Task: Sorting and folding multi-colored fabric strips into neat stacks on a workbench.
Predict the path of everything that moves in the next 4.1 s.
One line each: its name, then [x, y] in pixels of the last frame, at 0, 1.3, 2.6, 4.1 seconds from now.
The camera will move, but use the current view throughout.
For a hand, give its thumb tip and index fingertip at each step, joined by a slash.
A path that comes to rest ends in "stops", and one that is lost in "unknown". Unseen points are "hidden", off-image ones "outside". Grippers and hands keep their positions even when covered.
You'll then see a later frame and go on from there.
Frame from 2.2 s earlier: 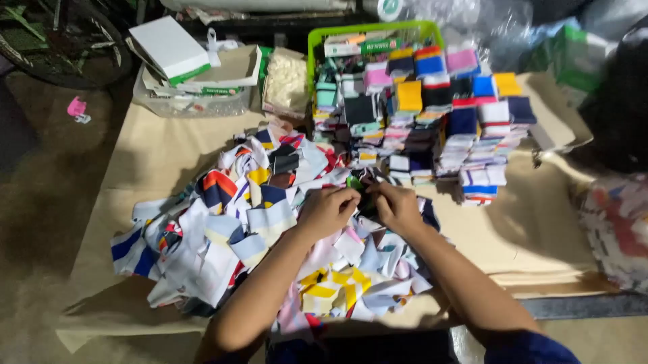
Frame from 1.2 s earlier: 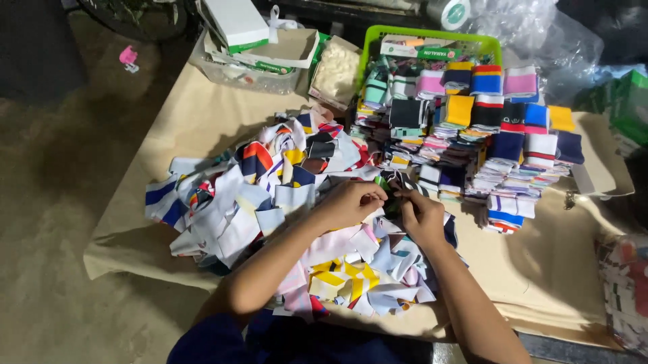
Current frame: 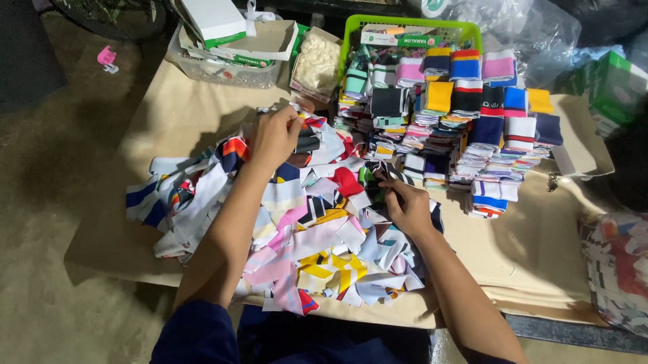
orange, navy and peach fabric strip: hidden [324, 189] [344, 191] [339, 194]
left hand: [301, 119]/[296, 124] [318, 177]/[322, 175] [350, 198]/[354, 197] [361, 199]/[356, 207]
right hand: [391, 186]/[381, 189] [386, 217]/[386, 228] [352, 216]/[358, 196] [357, 206]/[356, 191]

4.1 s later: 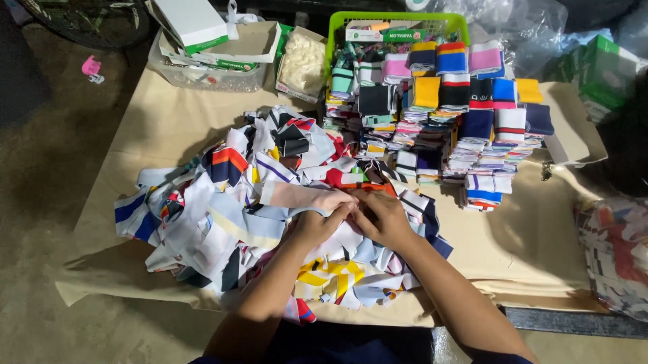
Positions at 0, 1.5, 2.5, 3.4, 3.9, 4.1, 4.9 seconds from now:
orange, navy and peach fabric strip: [332, 198] [388, 191] [389, 189] [353, 200] [340, 179] [336, 177] [343, 171]
left hand: [354, 203]/[351, 211] [388, 189]/[386, 196] [370, 198]/[369, 184] [348, 175]/[352, 173] [338, 170]/[305, 149] [325, 162]/[301, 148] [344, 171]/[345, 168]
right hand: [351, 209]/[350, 194] [379, 203]/[379, 208] [330, 208]/[342, 158] [354, 195]/[358, 182] [358, 202]/[367, 217] [365, 198]/[367, 211] [370, 231]/[376, 187]

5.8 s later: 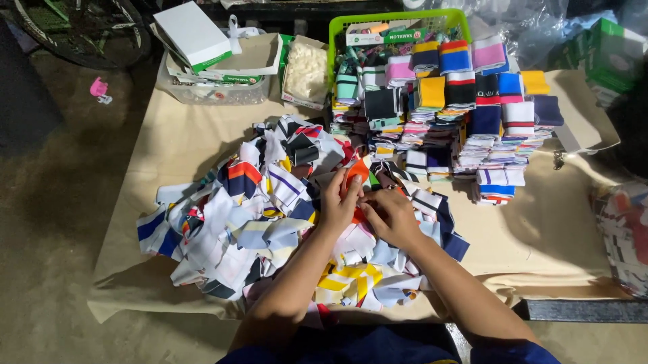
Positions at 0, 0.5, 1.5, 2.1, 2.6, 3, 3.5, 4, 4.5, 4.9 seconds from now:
orange, navy and peach fabric strip: [357, 182] [362, 182] [357, 187] [359, 185] [362, 195] stops
left hand: [359, 175]/[361, 186] [362, 176]/[365, 185] [352, 172]/[358, 179] [354, 173]/[359, 182] [359, 174]/[363, 186] [362, 177]/[364, 190] [365, 182]/[362, 201] [364, 180]/[364, 198] stops
right hand: [362, 204]/[361, 200] [362, 211]/[363, 209] [368, 210]/[372, 213] [370, 205]/[373, 210] [370, 208]/[373, 211] [369, 211]/[375, 215] [374, 204]/[372, 201] [377, 204]/[377, 203] [376, 202]/[373, 200] [369, 210]/[370, 210]

